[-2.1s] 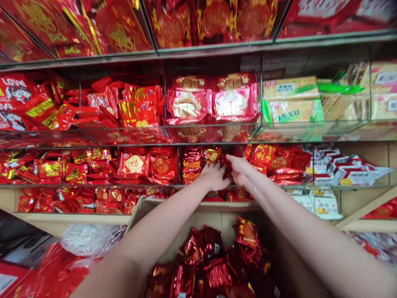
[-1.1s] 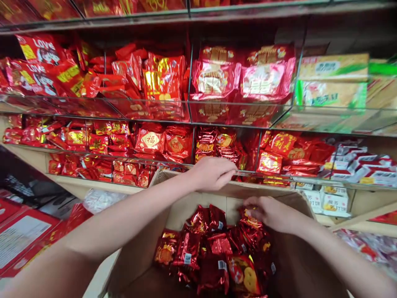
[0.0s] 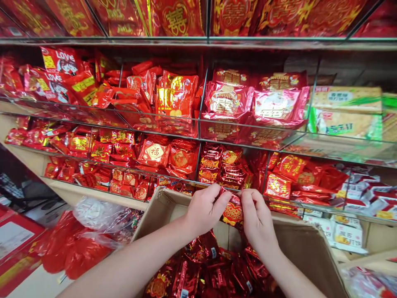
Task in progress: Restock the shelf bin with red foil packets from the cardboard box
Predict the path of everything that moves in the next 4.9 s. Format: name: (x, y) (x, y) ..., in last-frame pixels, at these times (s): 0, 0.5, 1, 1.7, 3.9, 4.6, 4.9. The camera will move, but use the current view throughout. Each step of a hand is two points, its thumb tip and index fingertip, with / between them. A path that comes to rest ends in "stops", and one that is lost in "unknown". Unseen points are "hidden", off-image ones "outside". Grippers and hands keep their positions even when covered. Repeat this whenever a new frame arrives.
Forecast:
red foil packet with gold emblem: (232, 210) (230, 208) (245, 191) (212, 171) hidden hidden hidden
left hand: (227, 195)/(219, 206) (218, 190)/(215, 201) (198, 169)/(195, 180) (196, 168)/(193, 179) (202, 171)/(199, 181) (205, 174)/(201, 183) (204, 175)/(200, 184)
right hand: (244, 195)/(237, 200) (237, 204)/(233, 201) (251, 189)/(251, 189) (213, 170)/(217, 170) unknown

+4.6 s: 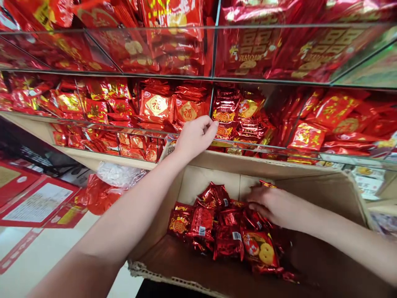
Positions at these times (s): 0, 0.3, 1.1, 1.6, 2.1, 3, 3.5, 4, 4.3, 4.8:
red foil packet with cookie picture: (260, 251) (262, 253) (251, 148) (253, 106) (247, 105) (245, 102) (245, 102) (243, 103) (243, 104) (240, 104)
left hand: (217, 123)/(212, 134) (216, 124)/(211, 135) (229, 129)/(225, 143) (230, 130)/(226, 141) (231, 136)/(228, 145) (230, 139)/(228, 147) (229, 136)/(228, 144) (229, 138)/(228, 145) (229, 138)/(228, 144) (222, 133)/(222, 140)
right hand: (249, 209)/(250, 216) (260, 247)/(256, 237) (262, 146)/(252, 141) (259, 108)/(263, 104) (239, 110)/(246, 108) (236, 110)/(241, 96) (236, 107)/(245, 91) (236, 110)/(241, 93) (236, 110)/(241, 94) (235, 111)/(239, 97)

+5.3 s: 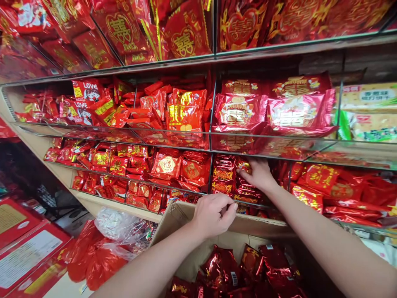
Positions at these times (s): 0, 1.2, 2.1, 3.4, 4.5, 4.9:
red foil packet with cookie picture: (243, 166) (243, 166) (242, 169) (251, 172) hidden hidden
red foil packet with gold emblem: (251, 261) (251, 261) (251, 261) (235, 252) (238, 163) hidden
left hand: (233, 205)/(233, 210) (235, 209)/(234, 214) (236, 208)/(234, 213) (232, 213)/(236, 209) (231, 194)/(225, 207) (232, 196)/(224, 208)
right hand: (239, 169)/(244, 155) (251, 171)/(249, 154) (247, 171)/(240, 158) (241, 248)/(235, 237) (239, 158)/(242, 155) (230, 147)/(232, 145)

